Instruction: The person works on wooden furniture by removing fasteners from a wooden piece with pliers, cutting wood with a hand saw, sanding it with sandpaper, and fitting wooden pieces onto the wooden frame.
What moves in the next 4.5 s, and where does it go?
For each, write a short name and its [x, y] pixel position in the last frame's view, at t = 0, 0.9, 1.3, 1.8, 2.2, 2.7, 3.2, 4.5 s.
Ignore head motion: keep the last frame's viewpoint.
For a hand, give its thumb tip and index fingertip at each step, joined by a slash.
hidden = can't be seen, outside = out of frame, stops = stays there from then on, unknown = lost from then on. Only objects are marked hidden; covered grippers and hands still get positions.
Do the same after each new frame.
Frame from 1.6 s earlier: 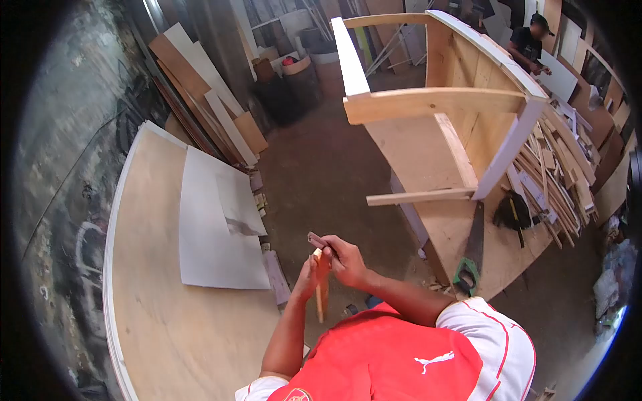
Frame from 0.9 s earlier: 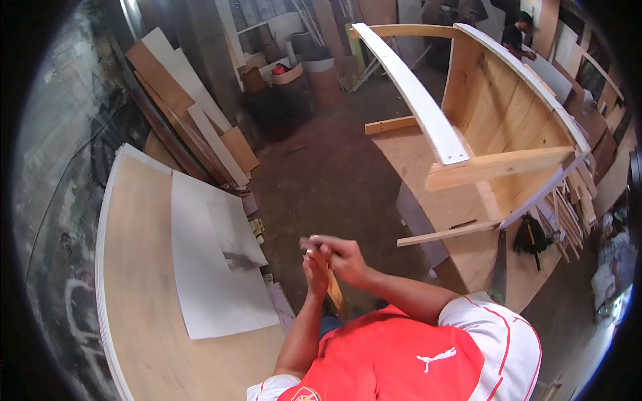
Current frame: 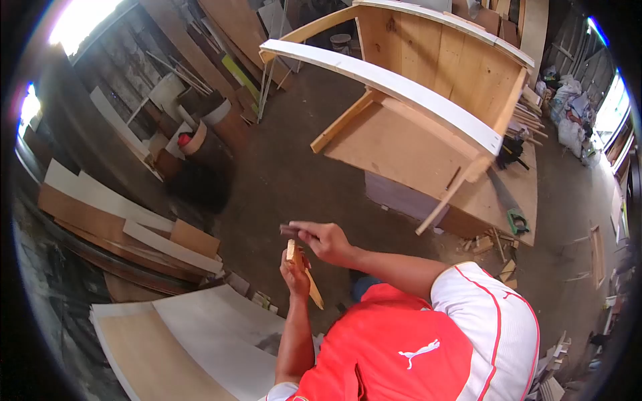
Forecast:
light wooden slat: [309, 282] [269, 195] [254, 182] [254, 191] [261, 194] [270, 195] [269, 187] [251, 167]
folded brown sandpaper: [290, 231] [266, 153] [274, 144] [278, 154] [275, 157] [277, 153] [280, 148] [292, 156]
left hand: [286, 265]/[300, 248] [268, 162]/[285, 168] [257, 155]/[275, 166] [261, 164]/[280, 177] [272, 164]/[296, 175] [281, 163]/[303, 173] [277, 154]/[300, 163] [286, 185]/[292, 168]
right hand: [301, 241]/[291, 230] [275, 157]/[273, 145] [274, 152]/[278, 141] [277, 165]/[284, 152] [277, 168]/[281, 155] [281, 165]/[282, 152] [284, 156]/[286, 144] [293, 161]/[293, 155]

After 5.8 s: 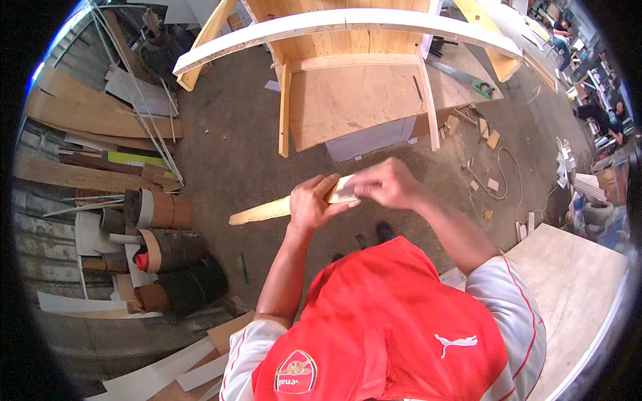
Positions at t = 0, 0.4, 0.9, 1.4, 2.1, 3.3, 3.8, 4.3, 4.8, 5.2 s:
light wooden slat: [286, 207] [336, 183] [321, 180] [326, 172] [286, 166] [357, 170] [352, 178] [356, 185] [363, 179] [364, 182]
folded brown sandpaper: [347, 188] [359, 150] [347, 164] [356, 158] [396, 150] [424, 150] [433, 145] [433, 129] [402, 132] [399, 137]
left hand: [356, 204]/[336, 177] [350, 191]/[342, 172] [253, 151]/[281, 143] [238, 148]/[258, 140] [244, 177]/[259, 154] [345, 180]/[348, 164] [348, 184]/[352, 169] [362, 190]/[356, 190] [359, 181]/[362, 187] [356, 178]/[365, 193]
right hand: [356, 188]/[350, 181] [366, 159]/[361, 147] [353, 170]/[357, 164] [361, 164]/[368, 163] [400, 160]/[408, 154] [427, 143]/[423, 133] [426, 136]/[425, 137] [423, 126]/[422, 121] [407, 140]/[405, 126] [402, 145]/[403, 132]

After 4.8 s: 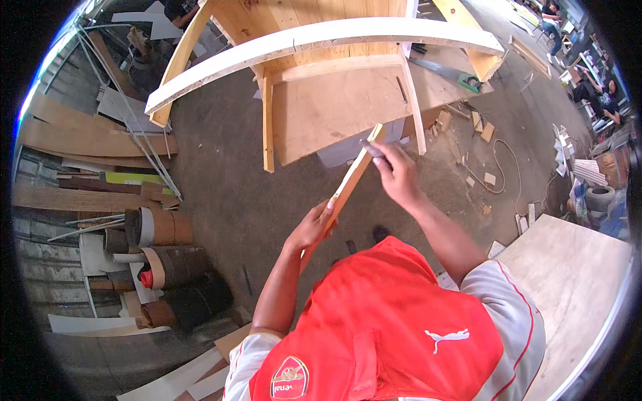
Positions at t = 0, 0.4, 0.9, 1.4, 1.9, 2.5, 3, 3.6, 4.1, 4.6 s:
light wooden slat: [339, 198] [339, 202] [331, 186] [333, 189] [315, 200] [331, 205] [335, 208] [333, 203] [333, 194] [333, 209]
folded brown sandpaper: [372, 149] [371, 154] [352, 156] [354, 160] [376, 182] [334, 179] [348, 179] [375, 157] [377, 134] [383, 130]
left hand: [333, 202]/[340, 206] [329, 200]/[342, 212] [339, 195]/[322, 181] [342, 191]/[329, 181] [317, 177]/[318, 183] [329, 180]/[341, 193] [333, 189]/[342, 206] [332, 190]/[342, 201] [326, 197]/[334, 195] [322, 205]/[334, 223]
right hand: [378, 158]/[375, 143] [375, 162]/[376, 147] [342, 156]/[346, 165] [348, 159]/[353, 164] [366, 176]/[372, 185] [349, 186]/[341, 172] [357, 175]/[351, 174] [367, 159]/[377, 166] [378, 138]/[380, 130] [382, 133]/[385, 129]

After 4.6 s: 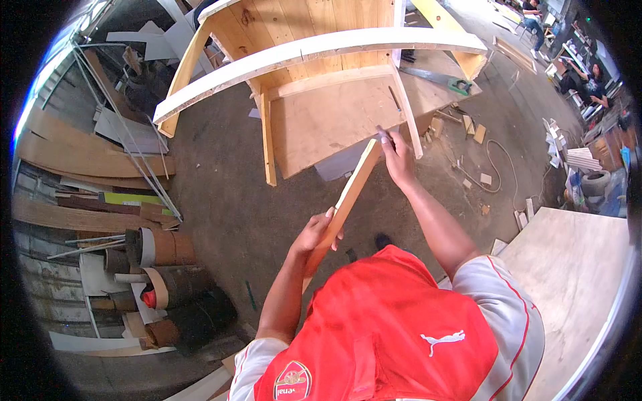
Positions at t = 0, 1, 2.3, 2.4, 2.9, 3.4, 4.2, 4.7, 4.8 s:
light wooden slat: [341, 213] [349, 206] [330, 184] [337, 181] [369, 169] [374, 165] [421, 124] [424, 137] [426, 139]
folded brown sandpaper: [383, 133] [347, 157] [342, 162] [350, 156] [370, 155] [389, 144] [419, 114] [414, 86] [414, 86]
left hand: [330, 209]/[343, 227] [333, 174]/[352, 187] [328, 181]/[337, 193] [333, 179]/[343, 191] [374, 158]/[369, 174] [385, 156]/[378, 170] [428, 116]/[420, 137] [448, 108]/[440, 125] [452, 110]/[443, 125]
right hand: [382, 136]/[385, 133] [354, 159]/[347, 145] [352, 161]/[343, 150] [358, 160]/[351, 147] [385, 150]/[377, 136] [401, 139]/[397, 133] [422, 112]/[421, 111] [441, 101]/[440, 111] [446, 100]/[445, 111]

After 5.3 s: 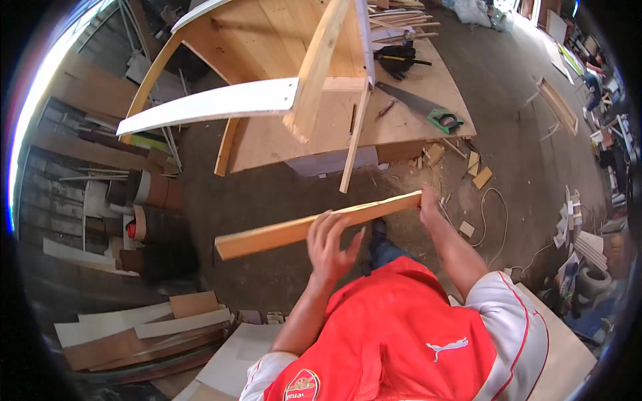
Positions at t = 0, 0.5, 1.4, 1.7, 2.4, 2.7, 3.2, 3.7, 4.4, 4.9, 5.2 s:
light wooden slat: [326, 223] [332, 205] [327, 128] [316, 123] [328, 136] stops
left hand: [364, 235]/[346, 220] [260, 230]/[235, 219] [268, 133]/[256, 127] [276, 104]/[276, 97] [328, 101]/[311, 94] [326, 102]/[310, 93] [320, 107]/[309, 98] [322, 103]/[308, 95] [312, 99]/[307, 100] [331, 116]/[316, 108] [322, 108]/[312, 106]
right hand: [424, 182]/[421, 188] [432, 199]/[429, 204] [330, 157]/[338, 109] [319, 156]/[328, 104] [316, 153]/[321, 108] stops

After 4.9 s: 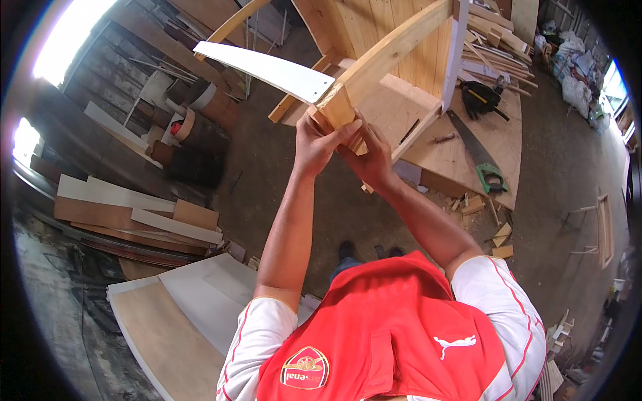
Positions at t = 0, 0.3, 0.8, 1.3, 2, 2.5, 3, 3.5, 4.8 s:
light wooden slat: [351, 138] [351, 136] [353, 137] [352, 137] [356, 139] [354, 140] [353, 145] [358, 152] [354, 156]
left hand: [353, 121]/[347, 108] [352, 110]/[346, 104] stops
right hand: [338, 145]/[355, 109] [340, 145]/[356, 111] [340, 146]/[356, 110] [343, 146]/[358, 109] [342, 146]/[357, 108] [339, 150]/[358, 108] [375, 167]/[379, 151] [377, 184]/[374, 186] [374, 185]/[368, 185]

